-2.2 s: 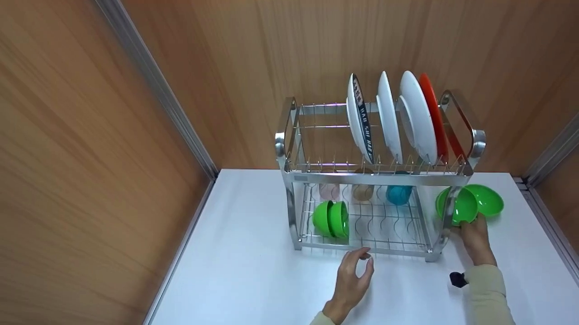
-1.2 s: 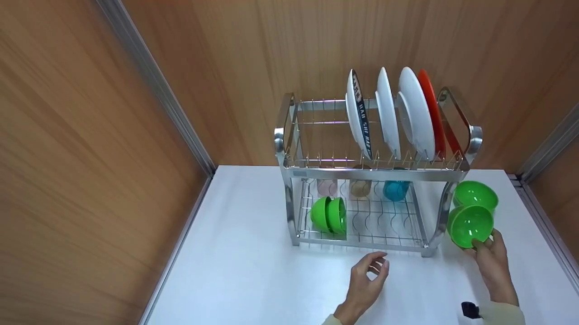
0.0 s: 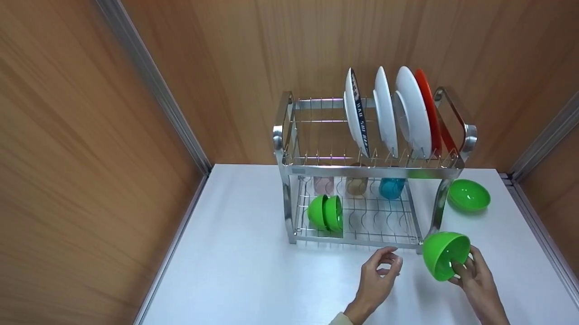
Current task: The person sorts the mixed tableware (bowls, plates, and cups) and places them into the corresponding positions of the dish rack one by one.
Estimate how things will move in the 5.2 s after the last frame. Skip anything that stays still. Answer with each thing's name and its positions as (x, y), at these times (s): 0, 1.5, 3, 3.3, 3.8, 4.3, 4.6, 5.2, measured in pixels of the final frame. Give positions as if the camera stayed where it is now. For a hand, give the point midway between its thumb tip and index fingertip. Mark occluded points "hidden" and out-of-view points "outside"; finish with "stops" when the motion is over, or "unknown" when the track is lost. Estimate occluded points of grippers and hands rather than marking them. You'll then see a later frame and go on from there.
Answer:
green plastic bowl: (446, 255) (393, 256) (330, 227) (322, 222) (315, 215) (315, 211) (313, 209) (311, 208)
left hand: (396, 252) (396, 252) (327, 221) (320, 217) (315, 212) (314, 206) (312, 203) (307, 202)
right hand: (452, 248) (414, 250) (430, 254) (445, 248) (458, 244) (462, 243) (464, 241) (472, 232)

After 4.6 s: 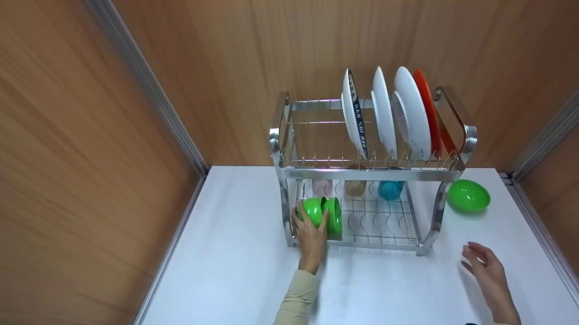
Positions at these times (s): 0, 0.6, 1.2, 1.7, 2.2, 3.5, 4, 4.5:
green plastic bowl: (468, 196) (468, 196) (468, 196) (468, 196) (468, 196) hidden hidden (474, 212)
left hand: (310, 206) (305, 205) (300, 204) (298, 205) (302, 203) (329, 220) (340, 229) (355, 245)
right hand: (464, 243) (473, 233) (472, 230) (477, 222) (476, 214) unknown

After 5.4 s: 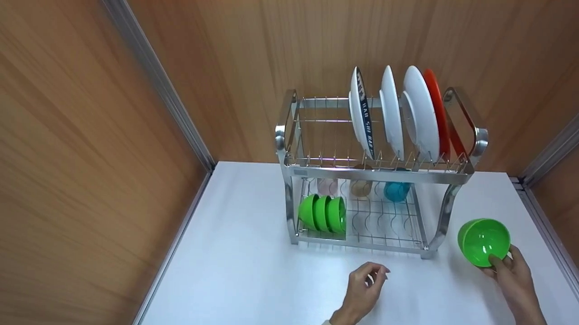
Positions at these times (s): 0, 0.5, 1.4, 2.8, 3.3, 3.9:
green plastic bowl: (484, 242) (470, 257) (430, 282) (403, 268) (389, 254) (373, 242)
left hand: (384, 269) (398, 276) (415, 269) (403, 262) (391, 249) (377, 239)
right hand: (496, 248) (478, 257) (437, 268) (415, 262) (424, 249) (443, 231)

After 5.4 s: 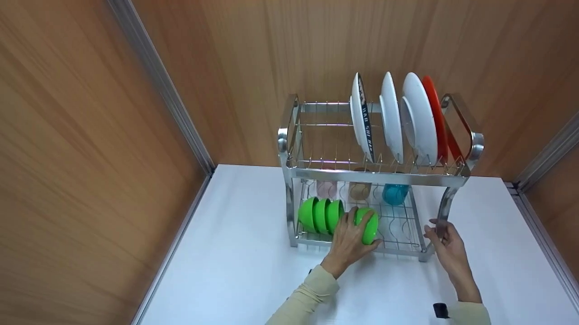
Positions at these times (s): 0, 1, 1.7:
green plastic bowl: (366, 226) (359, 219) (356, 218)
left hand: (374, 226) (364, 218) (362, 216)

